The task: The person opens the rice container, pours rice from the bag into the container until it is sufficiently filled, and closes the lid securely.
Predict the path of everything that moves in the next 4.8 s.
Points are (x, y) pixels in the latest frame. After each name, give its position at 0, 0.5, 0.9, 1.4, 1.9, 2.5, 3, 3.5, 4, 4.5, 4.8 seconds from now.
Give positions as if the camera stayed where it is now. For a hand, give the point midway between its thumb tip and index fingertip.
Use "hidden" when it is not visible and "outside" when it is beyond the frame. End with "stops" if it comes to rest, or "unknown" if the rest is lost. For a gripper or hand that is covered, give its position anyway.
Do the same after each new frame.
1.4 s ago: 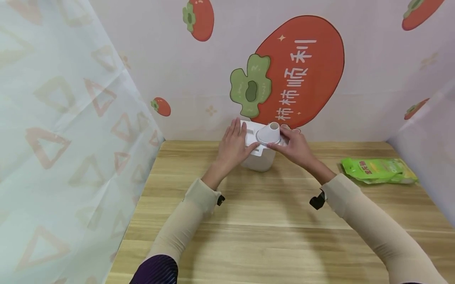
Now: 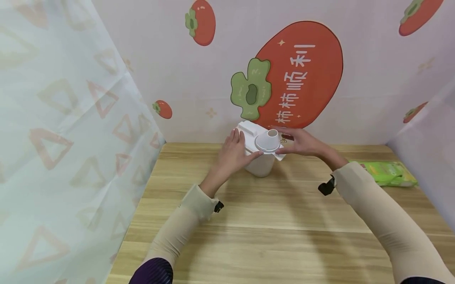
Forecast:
clear plastic rice container: (259, 165) (259, 165) (257, 167) (254, 169) (254, 171) stops
right hand: (274, 141) (271, 146) (267, 146) (263, 151) (268, 149) (266, 149) (264, 150) (265, 151) (270, 148) (275, 144) (274, 144)

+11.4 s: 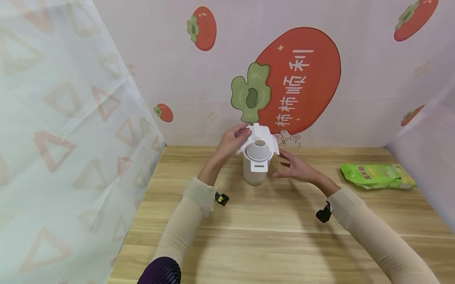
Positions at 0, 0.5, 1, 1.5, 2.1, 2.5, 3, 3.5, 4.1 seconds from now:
white lid with spout: (259, 144) (259, 144) (259, 145) (260, 144) (259, 145) (259, 144) (259, 142) (250, 137) (222, 140)
clear plastic rice container: (255, 176) (255, 176) (255, 176) (254, 176) (253, 175) (253, 175) (254, 174) (256, 168) (257, 158)
left hand: (250, 128) (255, 128) (257, 131) (258, 130) (258, 130) (258, 130) (257, 127) (247, 122) (219, 125)
right hand: (273, 161) (269, 162) (264, 163) (262, 163) stops

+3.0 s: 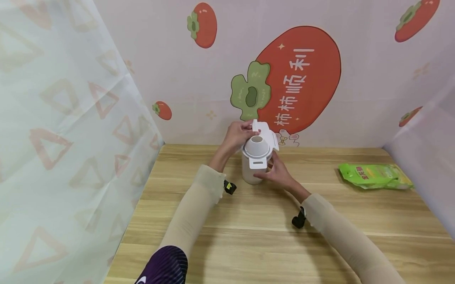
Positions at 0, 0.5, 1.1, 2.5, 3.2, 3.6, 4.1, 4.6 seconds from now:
white lid with spout: (258, 141) (250, 137) (220, 140) (196, 159) (192, 163) stops
clear plastic rice container: (252, 174) (255, 167) (256, 157) stops
left hand: (257, 126) (247, 121) (218, 123) (195, 146) (192, 150) (191, 152) (191, 151) (188, 145)

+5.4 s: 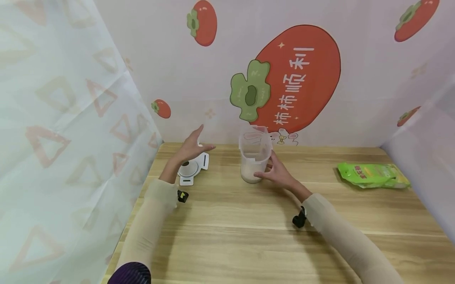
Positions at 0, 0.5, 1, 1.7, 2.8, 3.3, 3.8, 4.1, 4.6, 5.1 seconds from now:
left hand: (208, 135) (227, 138) (240, 141) (251, 147) stops
right hand: (259, 160) (265, 162) (285, 159) (314, 160) (353, 171) (368, 175) (372, 176) stops

